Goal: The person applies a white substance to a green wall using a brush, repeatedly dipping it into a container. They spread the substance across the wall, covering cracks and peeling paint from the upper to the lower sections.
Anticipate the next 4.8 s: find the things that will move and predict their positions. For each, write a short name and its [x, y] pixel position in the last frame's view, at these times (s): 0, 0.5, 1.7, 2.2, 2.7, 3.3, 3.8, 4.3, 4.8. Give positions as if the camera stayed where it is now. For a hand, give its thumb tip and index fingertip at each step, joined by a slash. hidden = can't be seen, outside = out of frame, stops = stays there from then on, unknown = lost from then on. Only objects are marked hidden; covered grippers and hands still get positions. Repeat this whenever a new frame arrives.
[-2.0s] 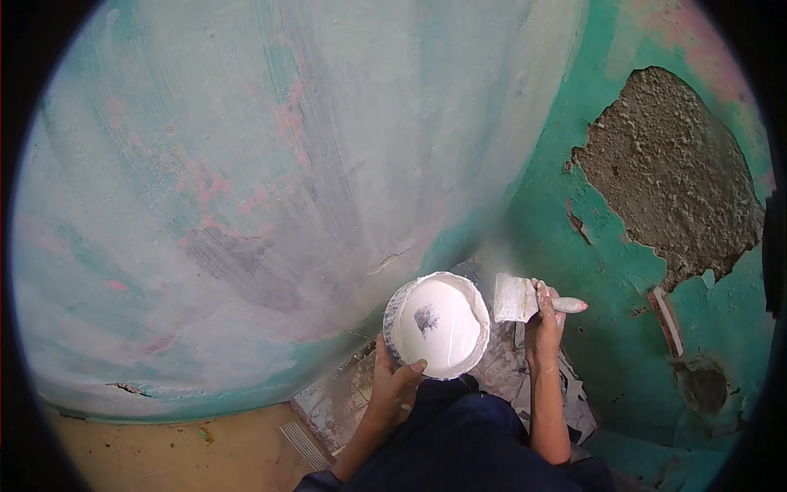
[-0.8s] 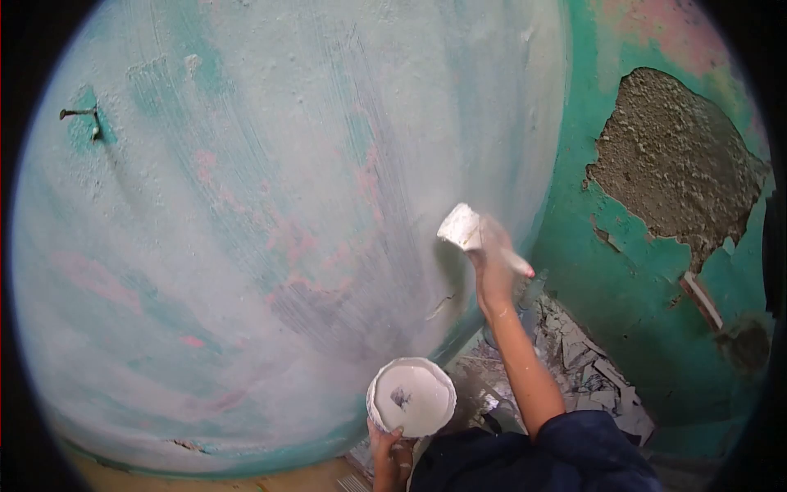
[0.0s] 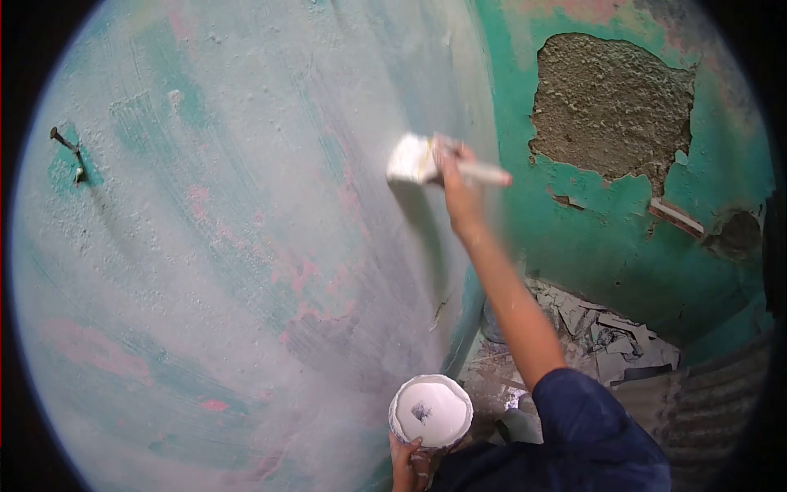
wide paintbrush with red-tipped handle: [437, 165] [454, 259] [446, 157] [469, 292] [451, 255] [443, 257] [453, 327] [416, 237] [437, 318]
left hand: [419, 445]/[401, 422] [418, 446]/[413, 432] [423, 436]/[415, 417] [414, 441]/[409, 436] [422, 440]/[413, 419] [419, 445]/[411, 423] [414, 447]/[406, 427] stops
right hand: [444, 158]/[440, 148] [456, 250]/[461, 246] [441, 157]/[441, 145] [467, 286]/[469, 280] [451, 252]/[452, 236] [438, 256]/[440, 240] [451, 317]/[453, 310] [417, 236]/[417, 217] [432, 315]/[436, 303]

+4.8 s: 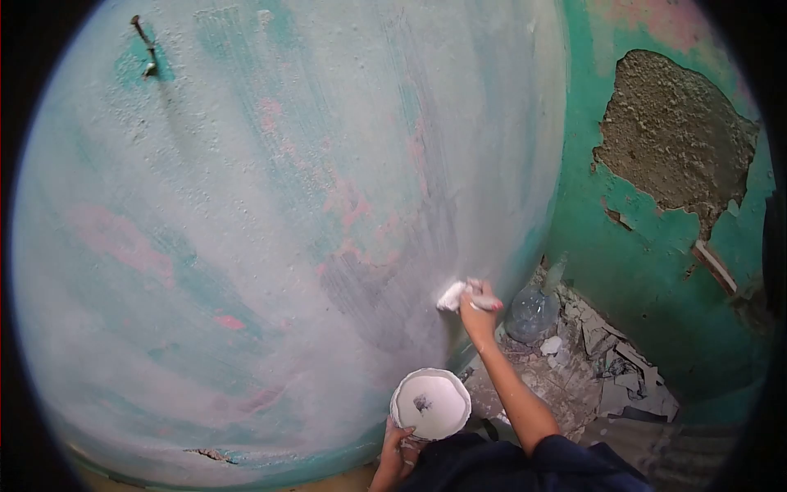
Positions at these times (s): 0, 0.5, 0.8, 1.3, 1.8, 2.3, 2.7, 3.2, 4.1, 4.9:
round tub of white paint: [430, 405] [422, 431] [405, 448] [383, 434] [379, 438] [376, 440] [368, 444] stops
wide paintbrush with red-tipped handle: [467, 298] [434, 265] [447, 312] [416, 243] [429, 277] [435, 326] [415, 278] [432, 356] [442, 360] [442, 352]
left hand: [410, 431]/[405, 408] [404, 461]/[398, 433] [389, 478]/[383, 451] [362, 462]/[361, 432] [354, 461]/[359, 431] [348, 463]/[353, 437] [342, 465]/[347, 436] [344, 460]/[349, 434] [343, 457]/[349, 435] [342, 454]/[349, 435]
right hand: [463, 294]/[470, 283] [441, 259]/[444, 240] [445, 303]/[450, 294] [421, 240]/[426, 216] [424, 267]/[429, 261] [439, 318]/[439, 303] [409, 270]/[417, 263] [435, 349]/[439, 339] [441, 353]/[444, 345] [443, 346]/[449, 337]

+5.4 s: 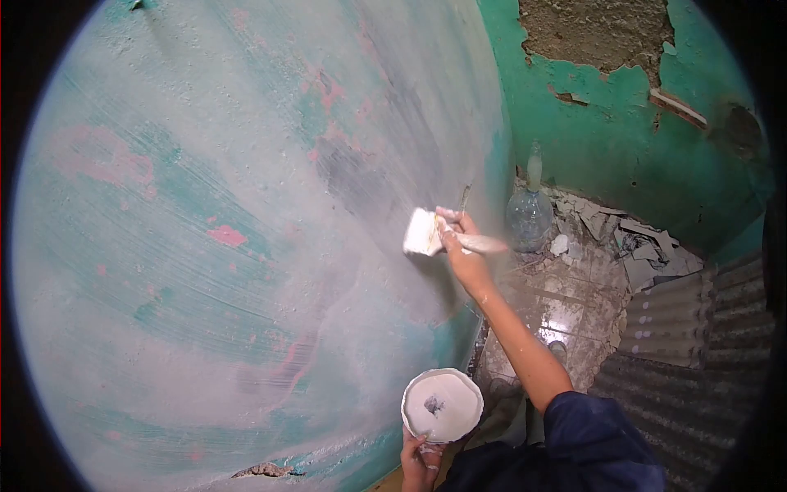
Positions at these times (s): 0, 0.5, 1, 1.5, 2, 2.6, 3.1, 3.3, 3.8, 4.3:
round tub of white paint: [441, 406] [437, 405] [459, 368] [498, 350] [526, 345] [483, 409] [457, 438] [458, 437] [473, 421] [492, 414]
wide paintbrush with red-tipped handle: [446, 236] [474, 297] [532, 318] [560, 320] [566, 300] [531, 361] [514, 367] [520, 354] [517, 318] [502, 276]
left hand: [421, 440]/[417, 413] [416, 436]/[410, 411] [443, 410]/[429, 377] [512, 396]/[473, 360] [552, 383]/[501, 359] [512, 447]/[460, 419] [486, 471]/[438, 445] [481, 475]/[436, 447] [499, 452]/[454, 434] [524, 439]/[479, 434]
right hand: [444, 236]/[442, 219] [472, 290]/[473, 284] [527, 314]/[533, 301] [553, 321]/[551, 302] [556, 314]/[550, 295] [520, 368]/[510, 352] [510, 362]/[502, 353] [517, 343]/[504, 339] [520, 305]/[502, 302] [504, 278]/[487, 255]

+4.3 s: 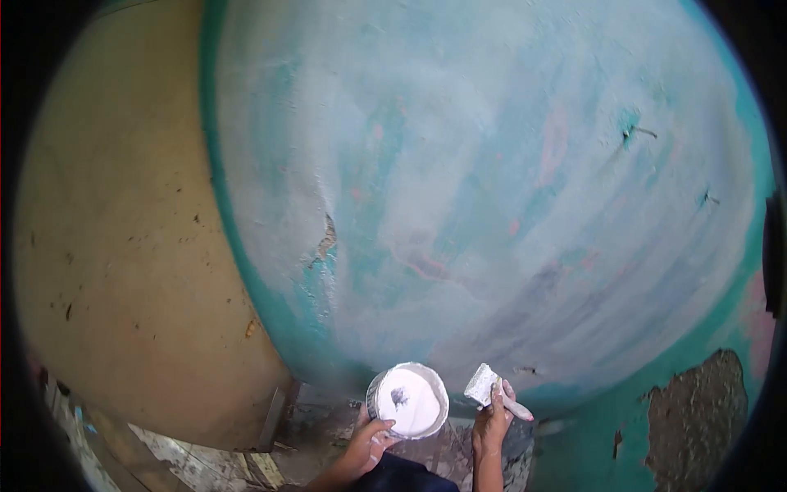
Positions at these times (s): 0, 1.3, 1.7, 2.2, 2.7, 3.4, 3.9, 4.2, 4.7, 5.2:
round tub of white paint: [407, 401] [267, 366] [277, 368] [273, 363] [275, 367] [278, 372] [268, 376] [266, 372] [293, 385] [289, 388]
wide paintbrush with red-tipped handle: [494, 392] [247, 131] [266, 102] [247, 176] [242, 105] outside [236, 204] outside [259, 231] [257, 155]
left hand: [391, 425]/[383, 397] [253, 407]/[265, 385] [262, 407]/[275, 390] [254, 413]/[273, 385] unknown
right hand: [495, 392]/[504, 381] [259, 124]/[245, 109] [260, 105]/[255, 101] [257, 172]/[243, 153] unknown

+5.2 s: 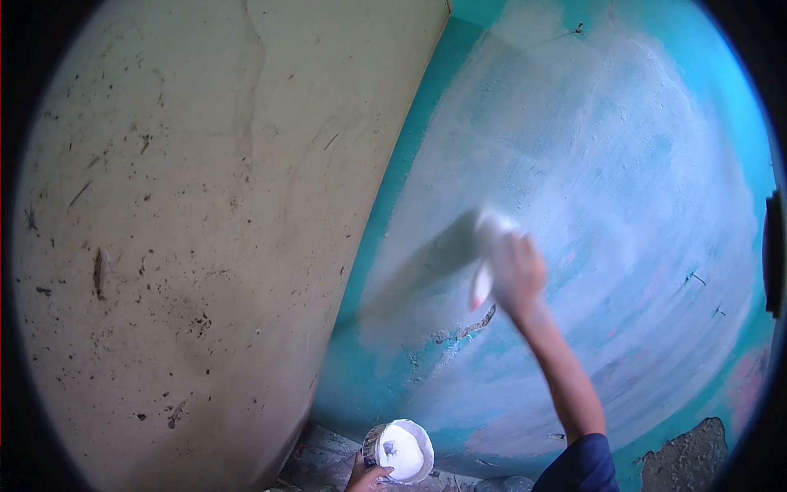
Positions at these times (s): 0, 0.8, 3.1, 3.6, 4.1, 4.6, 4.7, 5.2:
round tub of white paint: [398, 451] [396, 445] hidden hidden hidden [418, 447] [413, 450] [396, 445]
wide paintbrush with red-tipped handle: [488, 252] [447, 250] hidden hidden hidden [654, 123] [621, 169] [472, 373]
right hand: [495, 255]/[490, 226] [455, 258]/[450, 227] unknown

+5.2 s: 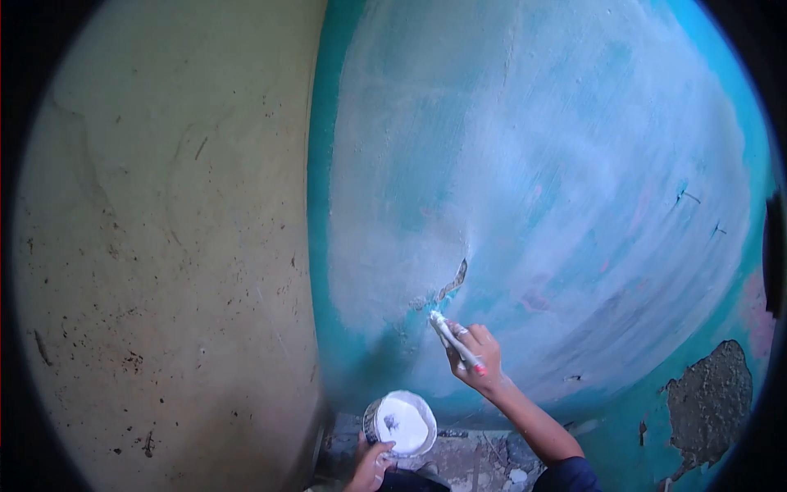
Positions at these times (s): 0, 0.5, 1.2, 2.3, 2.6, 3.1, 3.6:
round tub of white paint: [400, 424] [402, 402] [429, 413] [517, 429] [517, 427] [489, 427] [412, 424]
wide paintbrush with red-tipped handle: [454, 339] [463, 395] [452, 416] [567, 408] [561, 407] [531, 404] [469, 389]
left hand: [389, 449]/[383, 430] [388, 435]/[374, 405] [421, 450]/[406, 415] [513, 460]/[492, 437] [515, 458]/[494, 436] [489, 459]/[464, 433] [401, 459]/[385, 435]
right hand: [454, 345]/[452, 323] [452, 393]/[455, 380] [445, 421]/[448, 407] [562, 411]/[564, 400] [569, 399]/[559, 394] [538, 396]/[529, 391] [467, 383]/[465, 389]

